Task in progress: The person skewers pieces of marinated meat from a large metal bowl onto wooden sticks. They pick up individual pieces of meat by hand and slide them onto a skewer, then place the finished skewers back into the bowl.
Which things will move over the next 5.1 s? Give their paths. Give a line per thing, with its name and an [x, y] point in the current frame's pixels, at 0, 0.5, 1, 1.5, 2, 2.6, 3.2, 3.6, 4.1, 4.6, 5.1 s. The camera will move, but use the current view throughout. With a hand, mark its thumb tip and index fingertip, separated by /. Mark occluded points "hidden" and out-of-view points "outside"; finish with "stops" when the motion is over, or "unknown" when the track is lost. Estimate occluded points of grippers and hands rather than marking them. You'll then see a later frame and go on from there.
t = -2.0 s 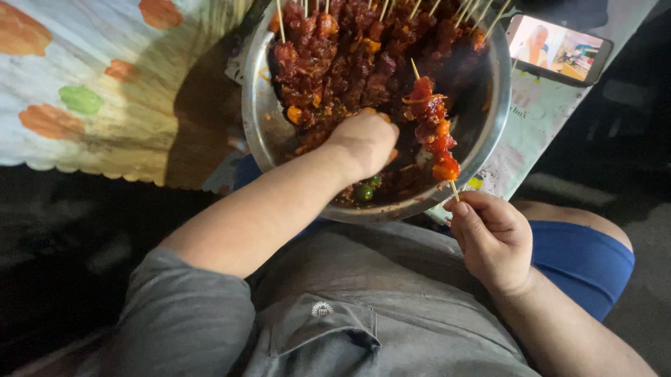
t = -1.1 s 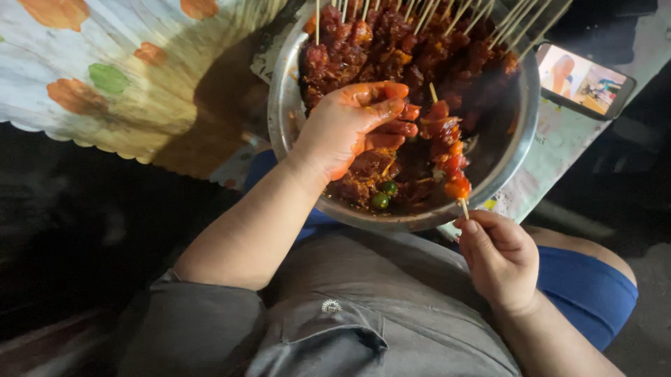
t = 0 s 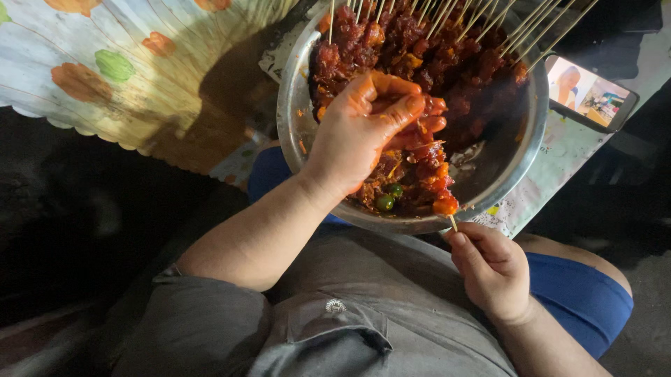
wooden skewer loaded with meat: [433, 168] [430, 167] [429, 175] [430, 156] [433, 156] [433, 152] [512, 105] [488, 120] [529, 102] [546, 116] [489, 109]
red marinated meat piece: [418, 107] [413, 127] [414, 120] [414, 116] [421, 116] [418, 110] [501, 57] [443, 134] [486, 117] [495, 127] hidden
left hand: [410, 101]/[416, 95] [402, 112]/[411, 111] [411, 142]/[414, 136] [428, 166]/[436, 138] [442, 177]/[448, 169] [444, 188]/[448, 149] [393, 145]/[386, 106] [374, 155]/[377, 147] [391, 159]/[403, 145] [398, 182]/[402, 179] [401, 195]/[400, 189]
right hand: [457, 240]/[448, 231] [458, 245]/[451, 236] [453, 251]/[448, 242] [454, 234]/[445, 232] [450, 236]/[443, 230] [450, 231]/[445, 226] [535, 196]/[533, 200] [554, 90]/[561, 90] [545, 76]/[551, 68] [544, 82]/[551, 67] [528, 64]/[537, 37]

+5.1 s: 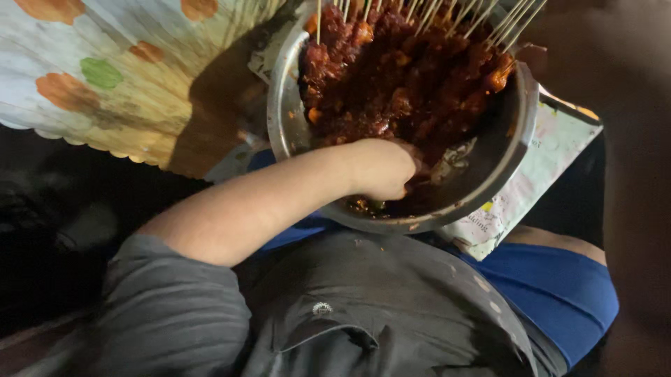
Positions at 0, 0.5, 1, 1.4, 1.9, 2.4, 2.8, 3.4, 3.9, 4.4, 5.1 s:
thin wooden skewer: hidden hidden hidden hidden [606, 170] [468, 168] [432, 170] [441, 170] [411, 179] [408, 179] [415, 183]
red marinated meat chunk: hidden hidden hidden hidden hidden hidden hidden [378, 119] [379, 127] [378, 135] [392, 148]
left hand: [393, 192]/[392, 186] [392, 168]/[387, 161] [396, 168]/[389, 162] [397, 166]/[395, 159] [341, 105]/[342, 95] [326, 133]/[328, 131] [355, 167]/[350, 159] [362, 114]/[375, 105] [371, 107]/[383, 102] [377, 121]/[379, 113] [386, 132]/[390, 133]
right hand: [514, 54]/[522, 27] [542, 133]/[550, 132] [504, 144]/[514, 148] [511, 139]/[515, 143] [600, 215]/[583, 204] [475, 232]/[453, 212] [456, 236]/[438, 218] [452, 235]/[446, 227] [437, 243]/[432, 231] [434, 240]/[433, 230] [440, 242]/[432, 237]

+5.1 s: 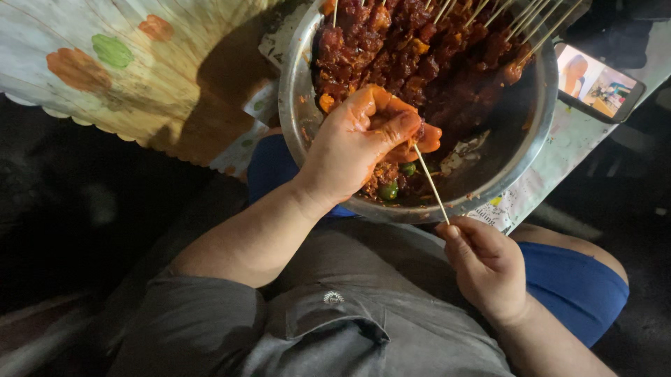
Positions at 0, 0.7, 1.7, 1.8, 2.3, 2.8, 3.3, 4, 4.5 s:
thin wooden skewer: [428, 176] [436, 178] [440, 162] [445, 160] [447, 158] [442, 163] [449, 160] [448, 158] [439, 160]
red marinated meat chunk: [413, 135] [425, 151] [446, 172] [447, 167] [448, 164] [443, 170] [450, 166] [448, 163] [441, 167]
dark red marinated meat chunk: hidden hidden hidden hidden hidden hidden [386, 118] [405, 111] [407, 100]
left hand: [408, 118]/[412, 120] [423, 132]/[430, 133] [437, 155]/[440, 155] [421, 136]/[425, 129] [376, 133]/[375, 132] [375, 153]/[373, 141] [396, 124]/[408, 106] [394, 115]/[410, 97] [390, 94]/[407, 81]
right hand: [450, 236]/[442, 230] [459, 235]/[444, 241] [454, 226]/[455, 220] [461, 225]/[456, 219] [466, 224]/[457, 221] [465, 232]/[455, 223] [467, 226]/[458, 222] [467, 223]/[458, 219] [461, 226]/[454, 221]

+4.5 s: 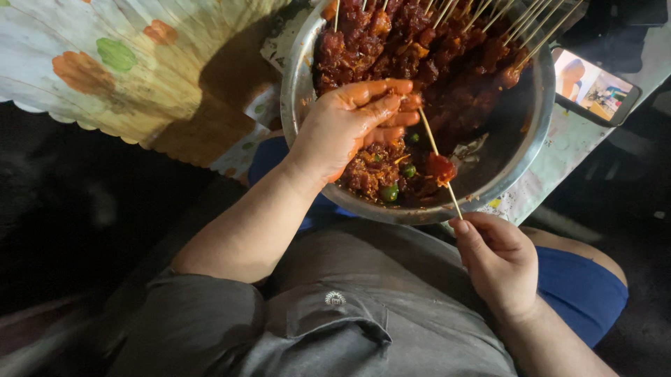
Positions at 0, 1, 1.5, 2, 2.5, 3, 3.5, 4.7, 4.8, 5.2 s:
thin wooden skewer: [439, 162] [419, 172] [422, 173] [423, 176] [422, 180] [434, 164] [440, 155] [449, 160] stops
red marinated meat chunk: [441, 169] [425, 184] [428, 185] [428, 186] [428, 189] [438, 187] [449, 185] [455, 186] stops
dark red marinated meat chunk: [409, 103] [394, 119] [402, 132] [410, 144] [418, 171] [427, 143] [433, 130] [446, 159] stops
left hand: [392, 97]/[409, 83] [386, 103]/[389, 103] [400, 120]/[401, 116] [407, 134]/[408, 128] [422, 166]/[421, 165] [445, 164]/[456, 160] [461, 179]/[473, 176] [365, 143]/[360, 138] [360, 136]/[357, 134] [353, 147]/[364, 137]
right hand: [462, 228]/[454, 222] [450, 234]/[447, 230] [453, 234]/[447, 230] [452, 237]/[450, 230] [452, 242]/[448, 234] [448, 236]/[437, 231] [452, 231]/[446, 223] [462, 236]/[454, 226] [463, 237]/[454, 228] [465, 240]/[458, 231]

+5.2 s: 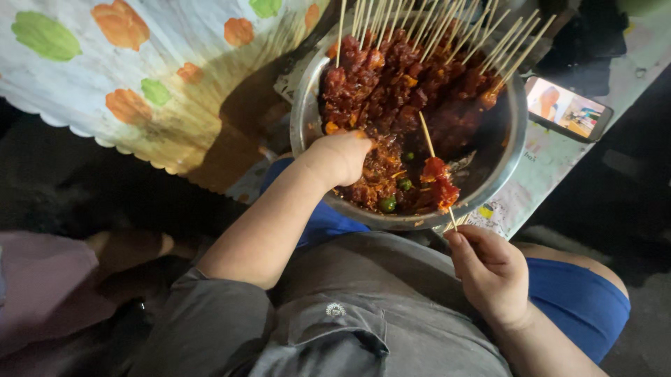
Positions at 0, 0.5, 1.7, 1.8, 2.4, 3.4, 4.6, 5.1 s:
thin wooden skewer: [438, 171] [457, 167] [458, 165] [455, 165] [457, 162] [455, 167] [445, 173] [459, 167]
red marinated meat chunk: [446, 194] [461, 190] [462, 192] [460, 192] [463, 189] [460, 192] [451, 197] [464, 193]
dark red marinated meat chunk: [435, 171] [456, 166] [457, 167] [453, 167] [456, 164] [453, 168] [443, 173] [457, 168]
left hand: [353, 162]/[363, 155] [382, 168]/[391, 136] [363, 152]/[379, 147] [361, 147]/[368, 138] [344, 156]/[347, 150] [352, 121]/[372, 128] [377, 164]/[378, 152] [352, 151]/[356, 151]
right hand: [454, 240]/[448, 232] [468, 239]/[461, 233] [467, 238]/[461, 232] [466, 236]/[460, 230] [467, 235]/[463, 230] [466, 238]/[459, 232] [458, 243]/[453, 236] [469, 237]/[463, 232]

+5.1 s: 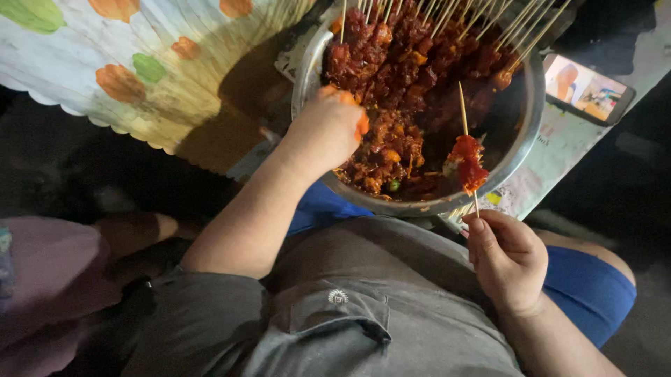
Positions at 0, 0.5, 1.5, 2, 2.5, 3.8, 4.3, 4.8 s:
thin wooden skewer: [469, 150] [469, 150] [461, 150] [458, 150] [439, 154] [426, 162] [426, 169] [428, 164]
red marinated meat chunk: [473, 177] [472, 177] [466, 176] [464, 176] [446, 177] [436, 185] [437, 192] [438, 186]
dark red marinated meat chunk: [467, 151] [466, 151] [458, 150] [455, 150] [436, 155] [424, 166] [425, 173] [426, 166]
orange fatty meat piece: hidden hidden [370, 124] [373, 130] [390, 98] [406, 97] [407, 113] [409, 107]
left hand: [355, 133]/[359, 133] [383, 157]/[380, 156] [373, 132]/[371, 130] [365, 142]/[372, 136] [391, 95]/[404, 94] [391, 81]/[400, 78] [396, 102]/[405, 101] [386, 93]/[421, 104]
right hand: [477, 224]/[471, 218] [478, 223]/[469, 218] [472, 223]/[464, 218] [472, 223]/[464, 217] [458, 223]/[453, 215] [451, 229]/[445, 225] [455, 234]/[447, 229] [453, 230]/[447, 223]

